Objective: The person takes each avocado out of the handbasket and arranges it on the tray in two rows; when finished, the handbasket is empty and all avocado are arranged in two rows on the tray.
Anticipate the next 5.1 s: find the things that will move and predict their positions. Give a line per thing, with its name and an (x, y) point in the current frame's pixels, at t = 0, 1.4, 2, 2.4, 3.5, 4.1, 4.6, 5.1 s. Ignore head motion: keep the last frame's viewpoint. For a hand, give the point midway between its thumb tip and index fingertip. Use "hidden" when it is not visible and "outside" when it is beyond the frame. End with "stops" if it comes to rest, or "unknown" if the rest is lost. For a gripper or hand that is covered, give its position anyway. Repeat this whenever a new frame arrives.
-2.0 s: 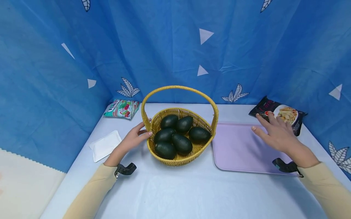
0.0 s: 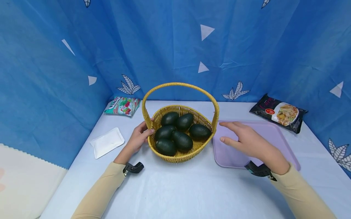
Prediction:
dark green avocado: (183, 141) (183, 143) (183, 143) (183, 143) (196, 135) (224, 142) (234, 130) (225, 124)
right hand: (221, 131) (179, 144) (178, 144) (179, 144) (194, 135) (224, 142) (233, 127) (224, 120)

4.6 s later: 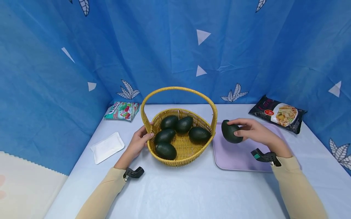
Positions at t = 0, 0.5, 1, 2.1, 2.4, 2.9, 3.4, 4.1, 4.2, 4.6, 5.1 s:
dark green avocado: (233, 131) (224, 125) (221, 129) stops
right hand: (232, 129) (223, 122) (218, 124) (217, 125) (219, 124) (222, 122) (228, 119) (221, 133) (218, 135) (205, 141) (177, 146)

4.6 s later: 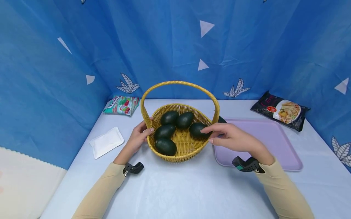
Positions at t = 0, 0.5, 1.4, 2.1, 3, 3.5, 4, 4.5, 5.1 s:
dark green avocado: (166, 147) (166, 147) (167, 147) (174, 148) (175, 147) (177, 145) (183, 140) (202, 137) (229, 143)
right hand: (206, 138) (178, 143) (164, 153) (167, 151) (169, 151) (170, 146) (179, 139) (200, 136) (229, 141)

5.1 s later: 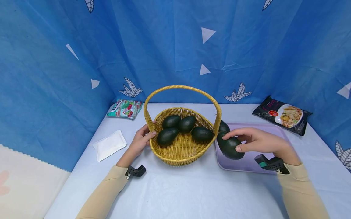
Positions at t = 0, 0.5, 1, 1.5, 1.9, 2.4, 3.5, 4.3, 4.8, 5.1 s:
dark green avocado: (231, 146) (244, 133) (250, 129) stops
right hand: (231, 144) (244, 131) (249, 125) (250, 126) (249, 126) (249, 124) (261, 117) (247, 123) (227, 138) (213, 143)

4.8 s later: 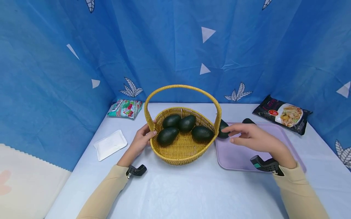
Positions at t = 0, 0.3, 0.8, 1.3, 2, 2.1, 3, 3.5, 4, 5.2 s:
dark green avocado: (202, 134) (202, 134) (202, 134) (200, 135) (194, 141) (194, 141) (193, 141) (193, 140) (192, 139) (247, 134)
right hand: (227, 137) (214, 142) (192, 139) (191, 138) (186, 140) (187, 140) (186, 141) (187, 138) (190, 136) (251, 130)

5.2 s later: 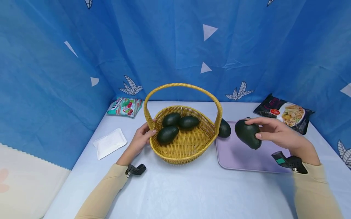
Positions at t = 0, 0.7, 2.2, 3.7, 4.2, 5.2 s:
dark green avocado: (248, 134) (276, 127) (281, 128) (275, 128) stops
right hand: (252, 130) (278, 121) (284, 122) (279, 123) (284, 121) (286, 116)

